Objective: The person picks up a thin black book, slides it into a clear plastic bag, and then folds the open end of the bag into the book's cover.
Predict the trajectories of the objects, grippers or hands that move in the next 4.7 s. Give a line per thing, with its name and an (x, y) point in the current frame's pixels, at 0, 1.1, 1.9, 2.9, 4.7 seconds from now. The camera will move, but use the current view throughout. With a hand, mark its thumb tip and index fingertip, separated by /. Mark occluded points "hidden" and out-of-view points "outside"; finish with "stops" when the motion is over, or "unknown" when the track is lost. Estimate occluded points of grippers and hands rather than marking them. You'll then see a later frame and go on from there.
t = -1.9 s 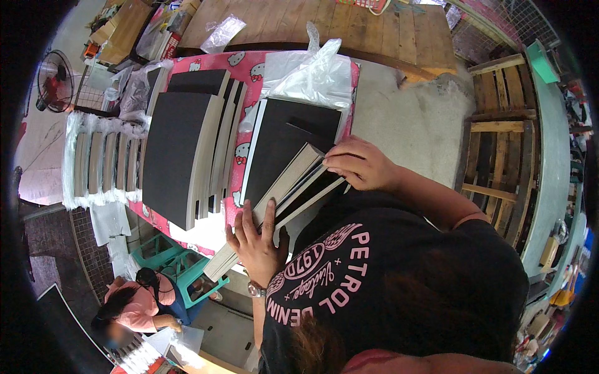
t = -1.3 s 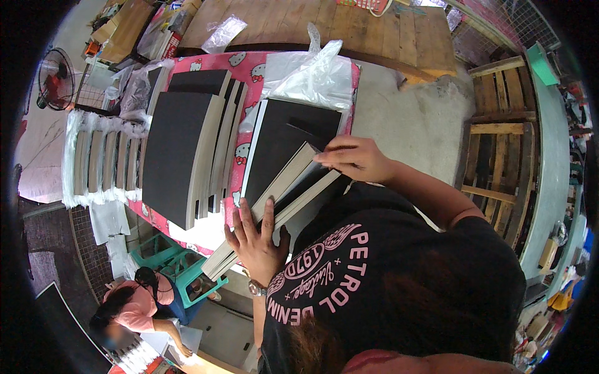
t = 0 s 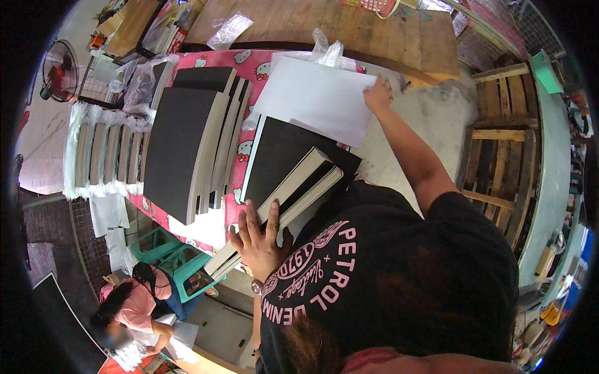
stack of black boards with grey edges: (279, 201) (282, 200) (281, 199) (283, 212) (189, 126)
right hand: (367, 88)/(378, 77) (341, 175)/(334, 173) (334, 160)/(325, 159) (338, 163)/(324, 154) (204, 129)/(221, 130)

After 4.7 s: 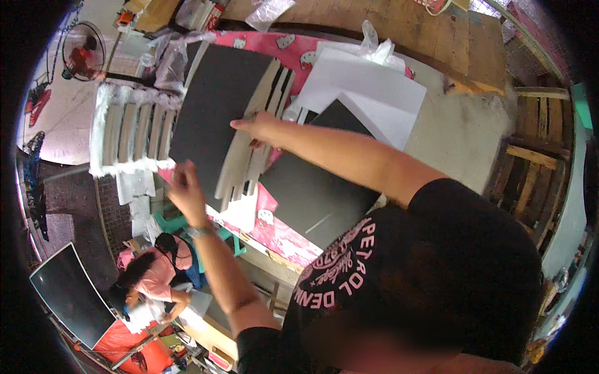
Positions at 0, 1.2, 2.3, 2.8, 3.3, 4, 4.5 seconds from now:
stack of black boards with grey edges: (332, 122) (331, 200) (307, 205) (312, 198) (321, 199) (320, 194) (321, 192)
left hand: (197, 167)/(199, 170) (296, 226)/(301, 223) (273, 243)/(254, 235) (307, 215)/(276, 195) (308, 213)/(290, 195) stops
right hand: (240, 125)/(256, 124) (374, 181)/(391, 165) (356, 176)/(347, 127) (357, 169)/(350, 134) (370, 165)/(362, 161) (375, 165)/(365, 161) (370, 170)/(367, 162)

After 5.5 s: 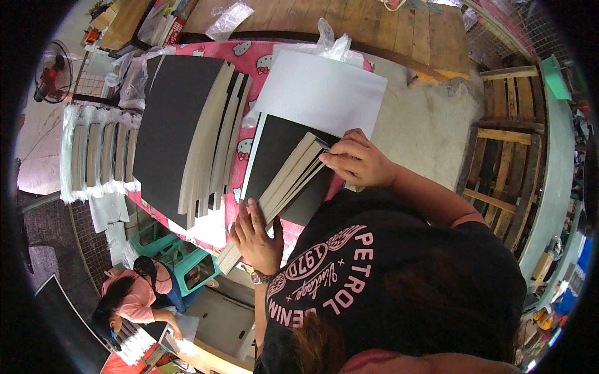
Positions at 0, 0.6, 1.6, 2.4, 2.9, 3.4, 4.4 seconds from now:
stack of black boards with grey edges: (277, 193) (277, 193) (278, 192) (278, 192) (280, 194) (282, 196) (292, 200)
left hand: (274, 218)/(249, 198) (274, 218)/(249, 198) (276, 220)/(250, 198) (276, 219)/(249, 198) (278, 223)/(251, 200) (280, 226)/(252, 202) (283, 233)/(278, 209)
right hand: (334, 166)/(324, 159) (336, 170)/(332, 163) (336, 154)/(324, 151) (332, 153)/(325, 149) (339, 160)/(333, 155) (341, 155)/(327, 149) (346, 165)/(337, 160)

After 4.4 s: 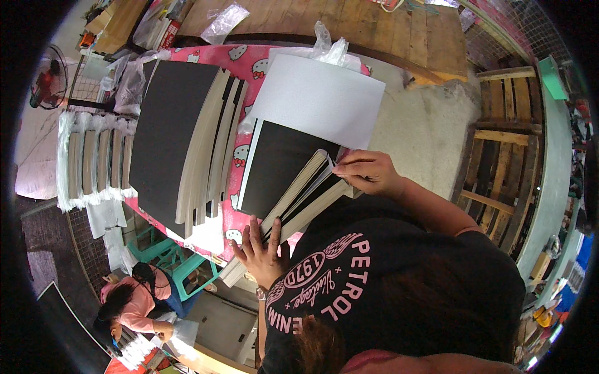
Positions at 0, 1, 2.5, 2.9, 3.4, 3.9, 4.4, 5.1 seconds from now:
right hand: (344, 174)/(336, 169) (338, 176)/(330, 157) (338, 175)/(335, 164) stops

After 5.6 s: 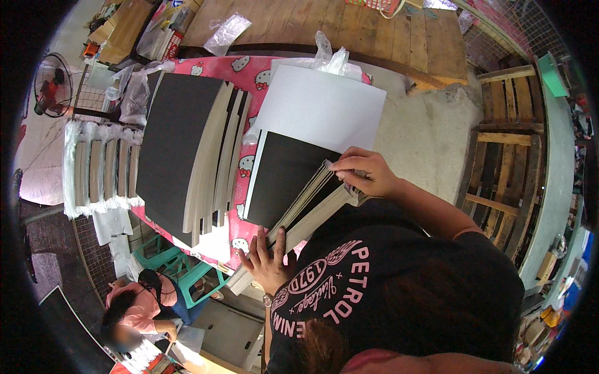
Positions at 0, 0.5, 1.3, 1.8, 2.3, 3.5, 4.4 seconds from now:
white-backed black sheet: (321, 108) (321, 108) (321, 108) (321, 108) (321, 108) (325, 105) (302, 172)
stack of black boards with grey edges: (296, 220) (295, 220) (288, 218) (274, 215) (132, 260) (167, 169) (167, 169)
thin bunch of black sheets: hidden hidden hidden (277, 187) (291, 228) (281, 195) (300, 179)
left hand: (291, 252)/(281, 229) (291, 252)/(280, 228) (288, 247)/(270, 223) (256, 240)/(247, 215) (256, 222)/(244, 208) (249, 252)/(248, 255) (278, 196)/(279, 186)
right hand: (341, 178)/(334, 170) (341, 175)/(332, 171) (337, 172)/(332, 158) (315, 215)/(313, 174) (109, 332)/(36, 258) (346, 82)/(360, 73) (332, 195)/(331, 175)

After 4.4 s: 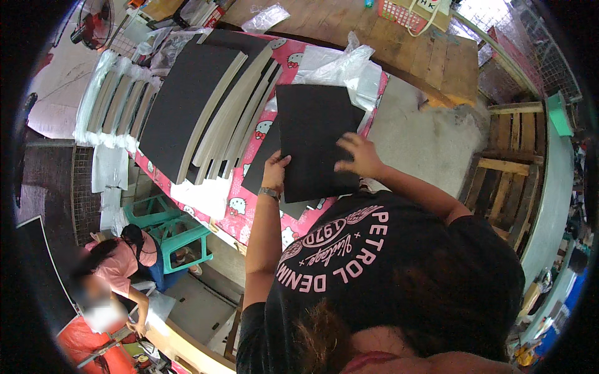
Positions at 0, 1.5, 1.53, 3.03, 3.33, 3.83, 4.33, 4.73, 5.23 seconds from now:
white-backed black sheet: (315, 140) (382, 108) (363, 125) (301, 152) (311, 153) (314, 155) (315, 155) (297, 200) hidden
stack of black boards with pale edges: (265, 168) (265, 168) (265, 168) (265, 168) (265, 168) (292, 137) (290, 139) (270, 174) (287, 198)
thin bunch of black sheets: (314, 145) (313, 153) (309, 162) (300, 154) (309, 152) (311, 155) (312, 155) (288, 192) hidden
left hand: (290, 155)/(293, 148) (292, 172)/(289, 165) (292, 171)/(290, 164) (254, 194)/(264, 192) (262, 190)/(272, 190) (271, 180)/(274, 181) (268, 185)/(270, 182) (253, 247)/(238, 238) (264, 249)/(252, 242)
right hand: (339, 165)/(341, 148) (429, 110)/(428, 103) (438, 104)/(438, 97) (334, 150)/(340, 146) (344, 104)/(349, 105) (318, 105)/(333, 97) (317, 104)/(330, 102) (322, 151)/(317, 129) (330, 171)/(316, 151)

